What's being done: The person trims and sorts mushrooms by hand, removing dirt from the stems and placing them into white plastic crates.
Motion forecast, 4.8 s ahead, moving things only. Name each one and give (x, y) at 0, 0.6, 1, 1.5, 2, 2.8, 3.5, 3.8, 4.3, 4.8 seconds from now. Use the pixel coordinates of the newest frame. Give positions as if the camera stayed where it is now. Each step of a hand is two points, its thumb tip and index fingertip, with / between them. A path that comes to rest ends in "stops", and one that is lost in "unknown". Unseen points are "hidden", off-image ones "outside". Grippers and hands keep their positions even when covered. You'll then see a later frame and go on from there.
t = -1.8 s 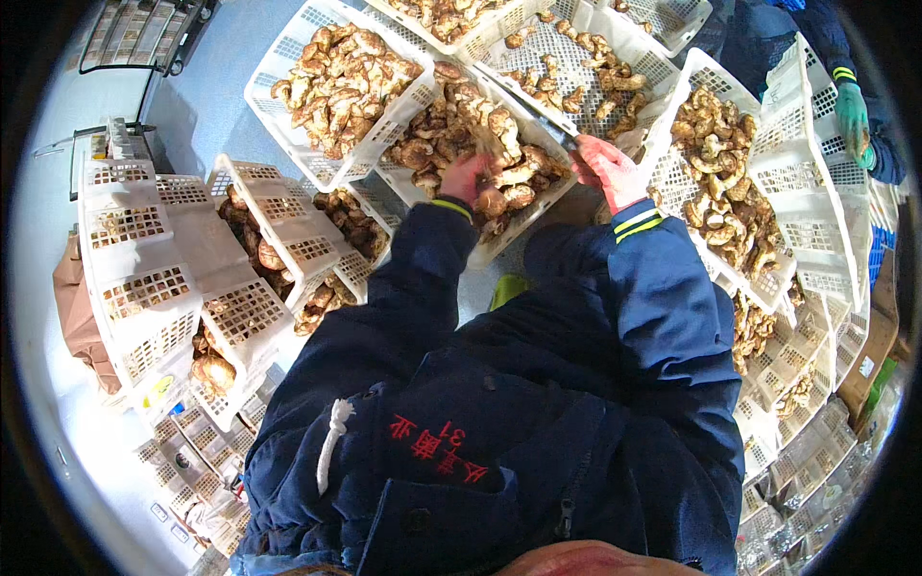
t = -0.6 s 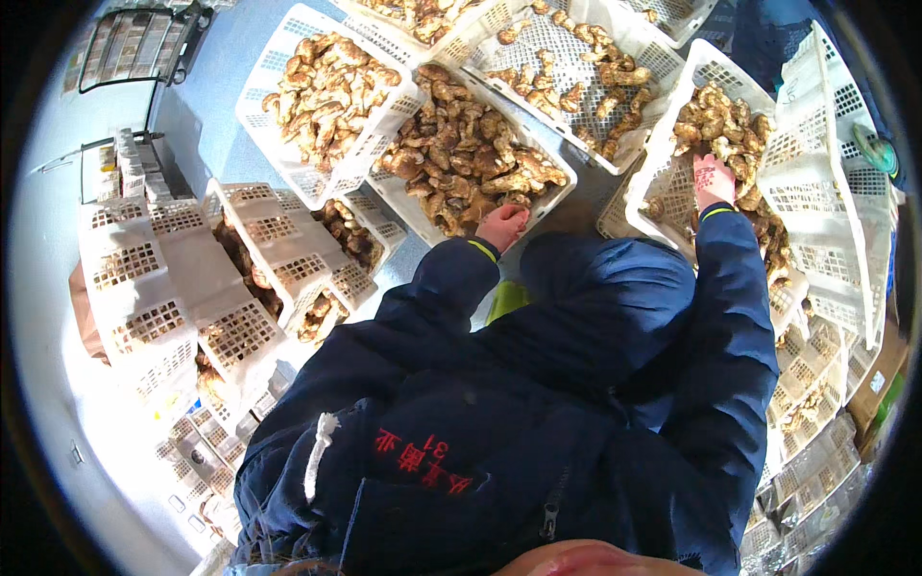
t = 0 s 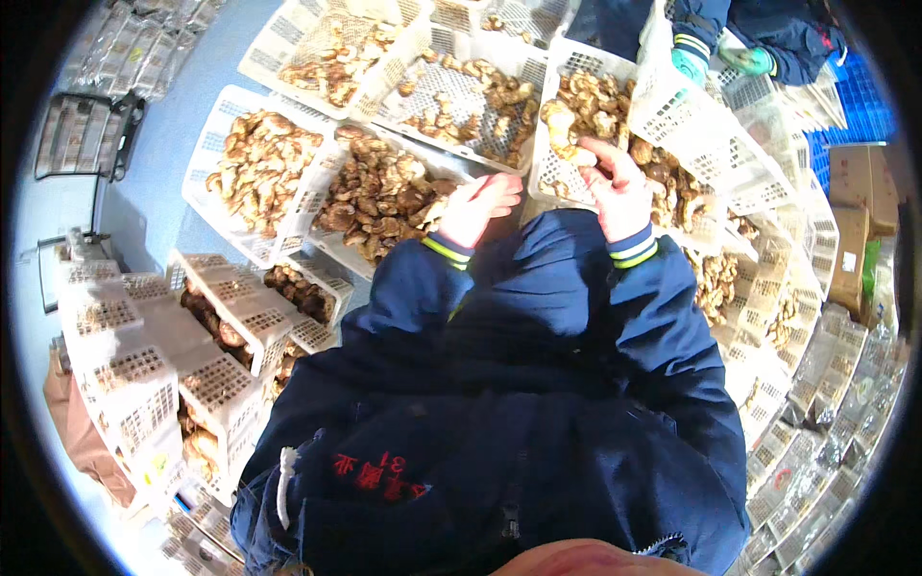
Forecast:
mushroom with tan cap and pale stem: (562, 132) (458, 156) (502, 160) (394, 134) hidden hidden hidden hidden hidden hidden
mushroom with pale cap and long stem: hidden hidden hidden hidden (636, 166) (603, 164) (509, 167) (503, 167) (310, 182) hidden
left hand: (492, 185)/(508, 182) (456, 170)/(474, 175) (506, 192)/(491, 167) (399, 148)/(407, 149) (372, 126)/(386, 121) (511, 191)/(510, 167) (501, 184)/(517, 189) (497, 183)/(517, 181) (317, 196)/(320, 188) (275, 225)/(263, 222)
right hand: (587, 173)/(587, 148) (549, 183)/(540, 162) (542, 152)/(521, 126) (637, 165)/(631, 159) (636, 168)/(644, 156) (609, 168)/(598, 158) (566, 139)/(535, 134) (538, 148)/(525, 135) (564, 147)/(552, 142) (613, 158)/(605, 154)

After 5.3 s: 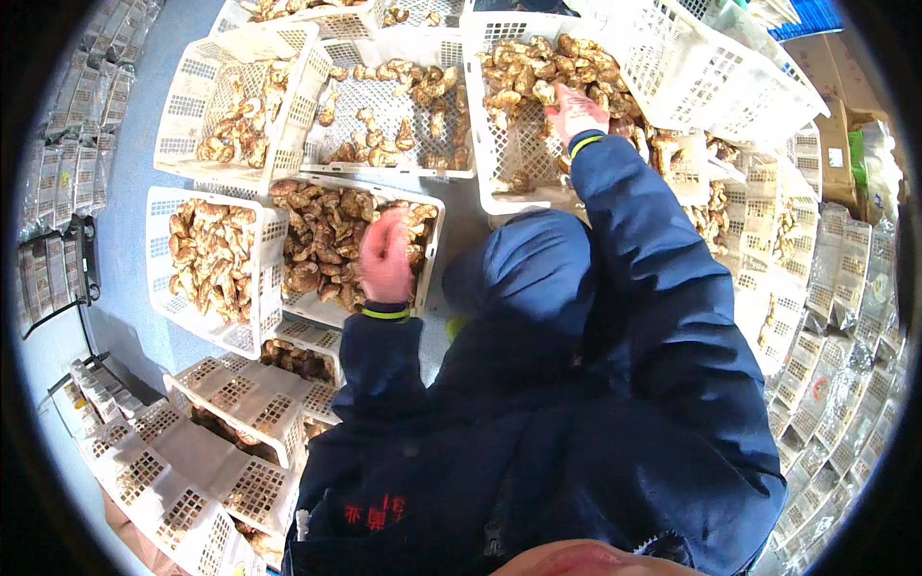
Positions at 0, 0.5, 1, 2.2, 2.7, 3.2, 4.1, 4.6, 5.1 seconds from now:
white plastic crate full of mushrooms: (346, 245) (346, 245) (346, 245) (346, 245) (342, 262) (346, 253) (362, 286) (357, 279) (356, 289)
small golden-brown mushroom: (546, 94) (555, 92) (498, 185) (348, 246) hidden hidden hidden hidden hidden
left hand: (398, 230)/(399, 217) (447, 228)/(452, 215) (480, 218)/(459, 188) (365, 250)/(356, 252) (359, 309)/(341, 317) (419, 313)/(421, 311) (430, 349)/(418, 337) (486, 375)/(481, 363) (424, 303)/(432, 293)
right hand: (547, 111)/(561, 89) (559, 96)/(564, 88) (536, 168)/(518, 172) (584, 146)/(562, 148) (591, 139)/(572, 141) (640, 137)/(614, 132) (700, 179)/(685, 167) (722, 219)/(706, 209) (769, 181)/(758, 166)

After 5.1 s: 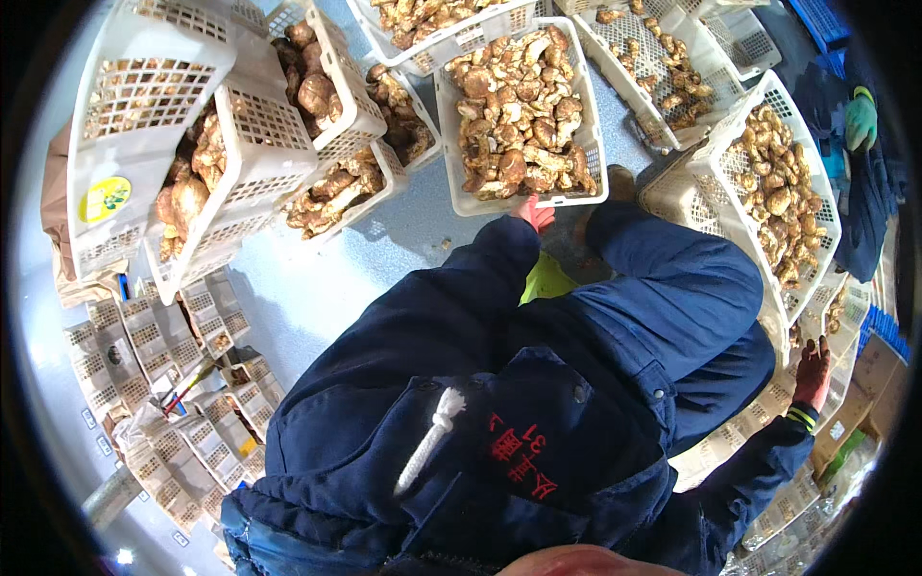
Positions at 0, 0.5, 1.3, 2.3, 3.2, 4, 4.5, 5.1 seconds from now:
white plastic crate full of mushrooms: (519, 118) (518, 155) (484, 212) (426, 285) hidden (403, 432) (453, 451) (523, 471)
left hand: (529, 194)/(535, 197) (493, 241)/(494, 249) (423, 284)/(420, 290) (464, 256)/(462, 247) (791, 173)/(785, 166) (838, 248)/(831, 236) (810, 235)/(805, 223) (749, 142)/(741, 132)
right hand: (819, 358)/(820, 342) (829, 303)/(820, 287) (836, 276)/(825, 259) (807, 371)/(801, 354) (459, 390)/(458, 386) (431, 353)/(427, 352) (452, 386)/(447, 385) (502, 448)/(499, 440)

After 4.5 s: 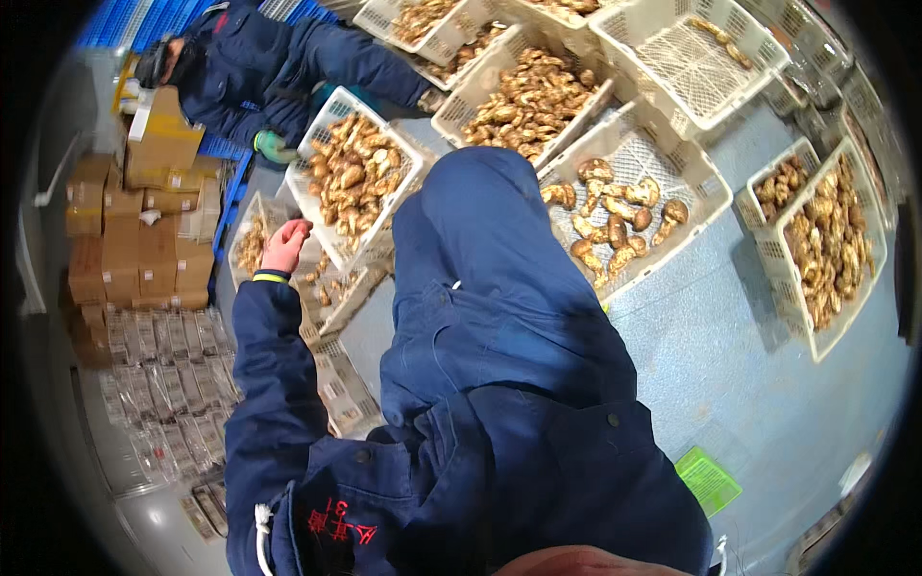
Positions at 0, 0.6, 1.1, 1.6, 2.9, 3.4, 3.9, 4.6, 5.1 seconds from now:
white plastic crate full of mushrooms: (649, 449) (667, 382) (723, 316) (742, 342) (787, 405) (813, 397) (827, 380) (801, 417) hidden
empty white plastic crate: hidden hidden hidden (551, 291) (551, 291) (551, 291) (551, 291) (274, 272) (282, 305)
left hand: (303, 228)/(308, 223) (306, 269)/(311, 263) (314, 277)/(320, 274) (330, 265)/(336, 263) (274, 242)/(282, 247) (276, 271)/(277, 275) (245, 296)/(241, 293) (304, 319)/(315, 324) (335, 363)/(337, 358)
right hand: (633, 414)/(637, 415) (708, 365)/(701, 366) (729, 300)/(734, 298) (639, 302)/(642, 305) (705, 408)/(705, 416) (769, 401)/(767, 389) (782, 364)/(780, 358) (671, 193)/(663, 186) (414, 114)/(417, 115)

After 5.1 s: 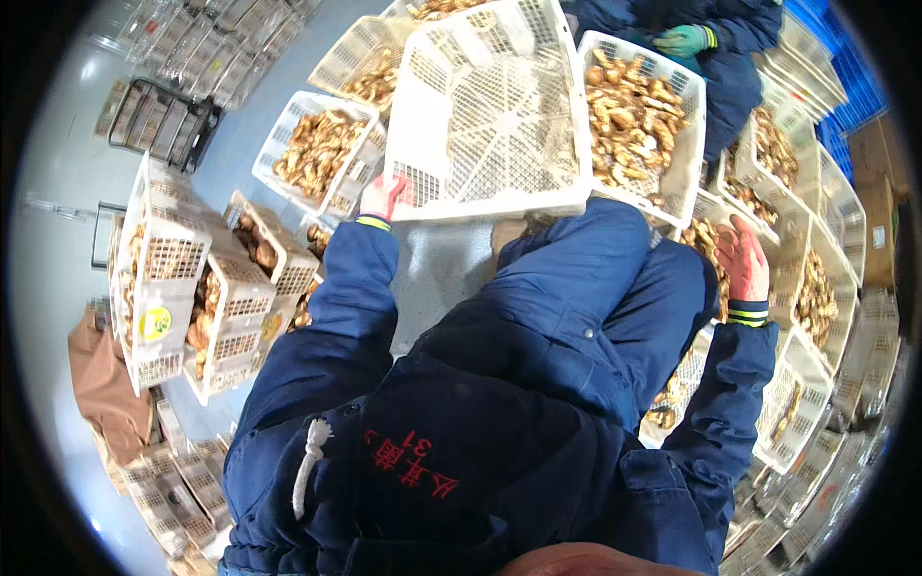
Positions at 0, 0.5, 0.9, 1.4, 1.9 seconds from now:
empty white plastic crate: (490, 115) (440, 233) (423, 189) (441, 165) (441, 165)
mushroom with round cap and thick stem: hidden hidden hidden (591, 167) (596, 128)
left hand: (403, 180)/(406, 177) (394, 302)/(395, 296) (427, 259)/(433, 260) (437, 213)/(441, 213) (576, 151)/(567, 141)
right hand: (750, 236)/(737, 222) (697, 175)/(681, 167) (716, 194)/(707, 192) (585, 169)/(604, 161) (606, 127)/(606, 116)

